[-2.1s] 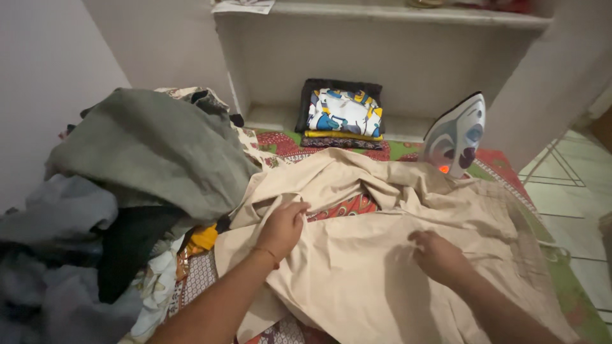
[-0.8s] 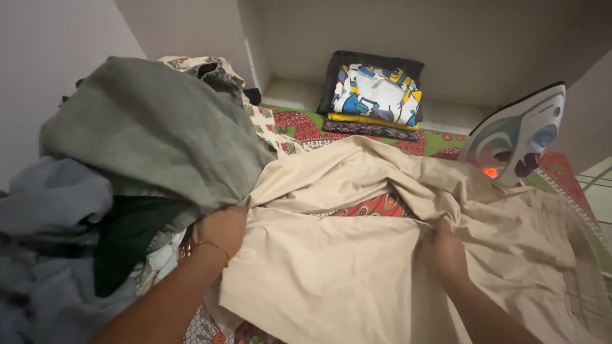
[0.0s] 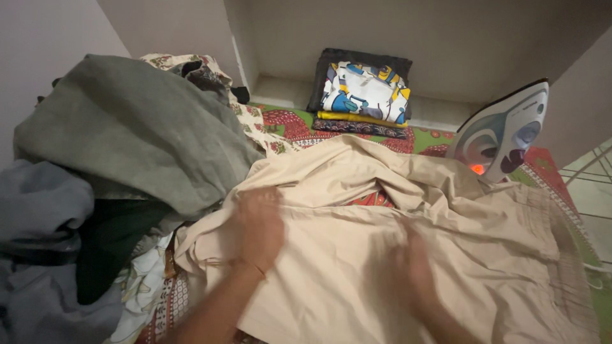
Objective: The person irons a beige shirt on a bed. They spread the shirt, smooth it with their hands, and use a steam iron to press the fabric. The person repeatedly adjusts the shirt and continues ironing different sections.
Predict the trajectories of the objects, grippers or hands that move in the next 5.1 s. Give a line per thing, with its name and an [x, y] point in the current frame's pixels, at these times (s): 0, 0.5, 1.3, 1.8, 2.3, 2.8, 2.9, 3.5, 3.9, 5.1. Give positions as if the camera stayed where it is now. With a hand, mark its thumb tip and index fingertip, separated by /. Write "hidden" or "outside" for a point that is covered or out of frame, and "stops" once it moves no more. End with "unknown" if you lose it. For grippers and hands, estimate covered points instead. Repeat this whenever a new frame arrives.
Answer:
beige garment: [387, 234] [381, 231] [379, 236] [380, 238] [377, 237] [374, 230] stops
blue and white steam iron: [497, 137] [497, 137] [497, 137] [497, 137] [497, 137] [497, 137] [497, 137] [493, 130] [474, 107] [375, 326]
left hand: [274, 216]/[274, 197] [273, 247]/[256, 220] [318, 244]/[303, 215] [285, 283]/[274, 250] [283, 294]/[275, 259] [300, 281]/[290, 248] [308, 277]/[298, 244] [332, 248]/[322, 218] [331, 250]/[322, 221] [277, 290]/[266, 259]
right hand: [400, 251]/[403, 224] [418, 267]/[434, 243] [380, 254]/[392, 228] [385, 302]/[396, 270] [381, 312]/[393, 276] [413, 274]/[435, 251] [438, 229]/[469, 213] [481, 171]/[491, 162] [462, 138]/[470, 132] [391, 312]/[387, 288]

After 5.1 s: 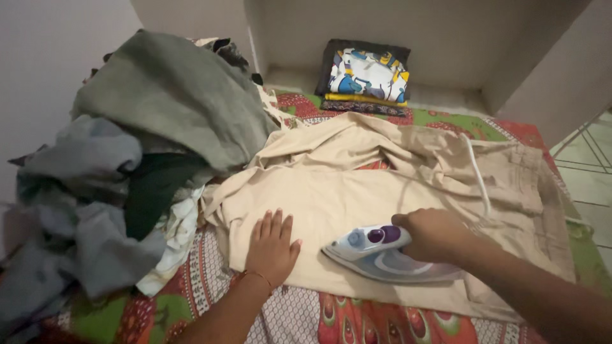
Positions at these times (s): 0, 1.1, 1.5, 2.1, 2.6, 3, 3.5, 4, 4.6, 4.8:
blue and white steam iron: [390, 254] [388, 257] [384, 267] [383, 257] [368, 257] [364, 248] [343, 257] [346, 201] [342, 244] [340, 241]
left hand: [299, 241]/[289, 216] [277, 252]/[272, 231] [272, 258]/[268, 235] [270, 259]/[266, 236] [267, 260]/[265, 235] [267, 259]/[264, 234] [264, 254]/[259, 232] stops
right hand: [403, 249]/[399, 231] [396, 250]/[397, 234] [391, 257]/[395, 241] [388, 250]/[396, 235] [381, 253]/[388, 237] [380, 239]/[388, 225] [362, 250]/[364, 231] [360, 194]/[369, 184] [357, 236]/[364, 222] [354, 234]/[361, 222]

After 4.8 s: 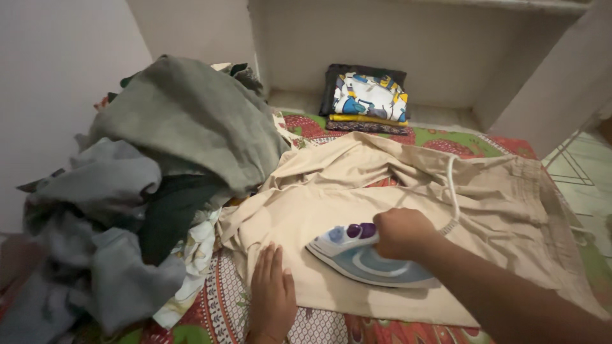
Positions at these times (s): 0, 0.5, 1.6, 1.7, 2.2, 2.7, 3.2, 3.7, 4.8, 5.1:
blue and white steam iron: [371, 254] [331, 224] [370, 264] [385, 262] [418, 238] [425, 210] [417, 223] [389, 254] [351, 236] [354, 229]
right hand: [382, 248]/[385, 235] [343, 212]/[344, 205] [383, 255]/[386, 240] [398, 255]/[400, 241] [431, 230]/[435, 221] [438, 201]/[442, 196] [425, 215]/[427, 201] [402, 246]/[403, 231] [361, 226]/[360, 212] [364, 219]/[365, 205]

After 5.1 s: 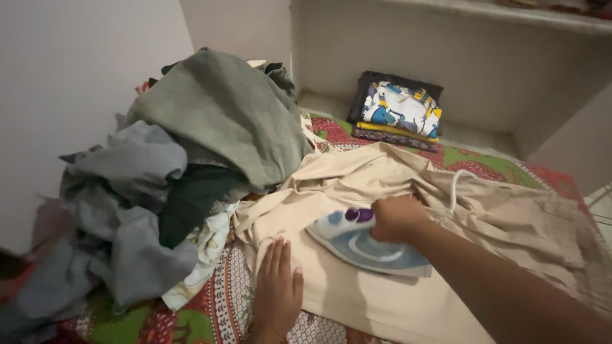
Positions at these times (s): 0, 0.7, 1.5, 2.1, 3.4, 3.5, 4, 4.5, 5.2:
blue and white steam iron: [367, 242] [448, 250] [446, 315] [452, 247] [393, 261] [388, 272] [376, 222] [380, 243] [439, 246]
left hand: [297, 268]/[284, 242] [302, 276]/[293, 245] [306, 273]/[299, 244] [330, 264]/[323, 233] [301, 245]/[300, 219] [300, 243]/[299, 218] [297, 240]/[295, 214] [299, 240]/[297, 215] [305, 244]/[301, 220]
right hand: [379, 233]/[382, 219] [461, 245]/[458, 229] [472, 318]/[464, 295] [463, 238]/[472, 233] [410, 252]/[409, 241] [412, 267]/[409, 254] [388, 210]/[390, 203] [397, 232]/[395, 223] [451, 240]/[455, 229]

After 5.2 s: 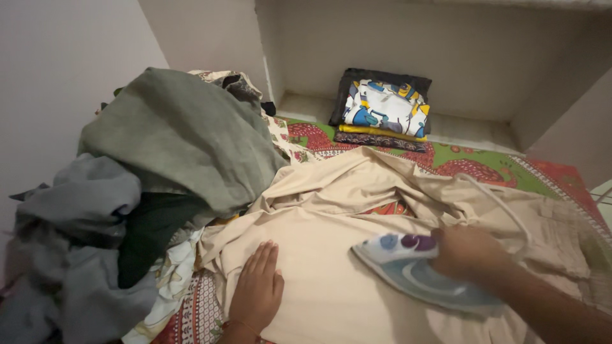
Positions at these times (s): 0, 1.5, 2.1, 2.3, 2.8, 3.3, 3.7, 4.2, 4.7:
blue and white steam iron: [423, 270] [418, 296] [423, 300] [421, 283] [365, 252] [399, 334] [437, 268] [459, 180] [484, 127]
left hand: [278, 272]/[274, 245] [278, 271]/[274, 247] [277, 272]/[273, 247] [277, 272]/[274, 247] [275, 271]/[272, 248] [299, 275]/[288, 245] [336, 279]/[323, 249] [349, 268]/[336, 236] [349, 266]/[337, 233]
right hand: [434, 264]/[440, 249] [444, 289]/[436, 267] [444, 295]/[434, 272] [438, 279]/[438, 260] [377, 244]/[380, 231] [431, 333]/[424, 317] [446, 259]/[451, 246] [476, 187]/[480, 185] [481, 142]/[500, 138]

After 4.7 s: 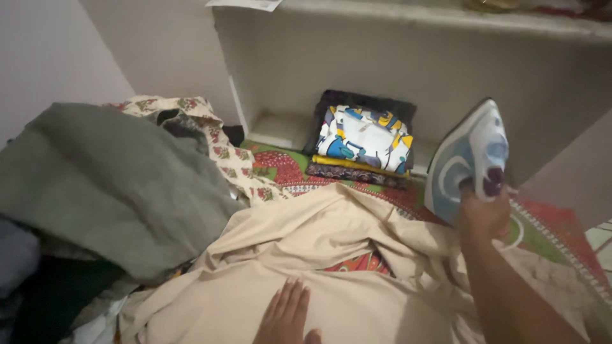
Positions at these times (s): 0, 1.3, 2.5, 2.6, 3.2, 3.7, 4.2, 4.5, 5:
beige garment: [359, 285] [372, 299] [323, 309] [320, 311] outside outside outside [315, 338] [321, 319]
blue and white steam iron: [467, 167] [478, 193] stops
left hand: [316, 328]/[303, 287] [329, 317]/[332, 282] [236, 272]/[238, 260] [264, 294]/[266, 273] outside outside outside outside outside/[300, 315]
right hand: [464, 184]/[486, 179] outside/[417, 326] outside outside outside outside outside outside outside/[363, 338]

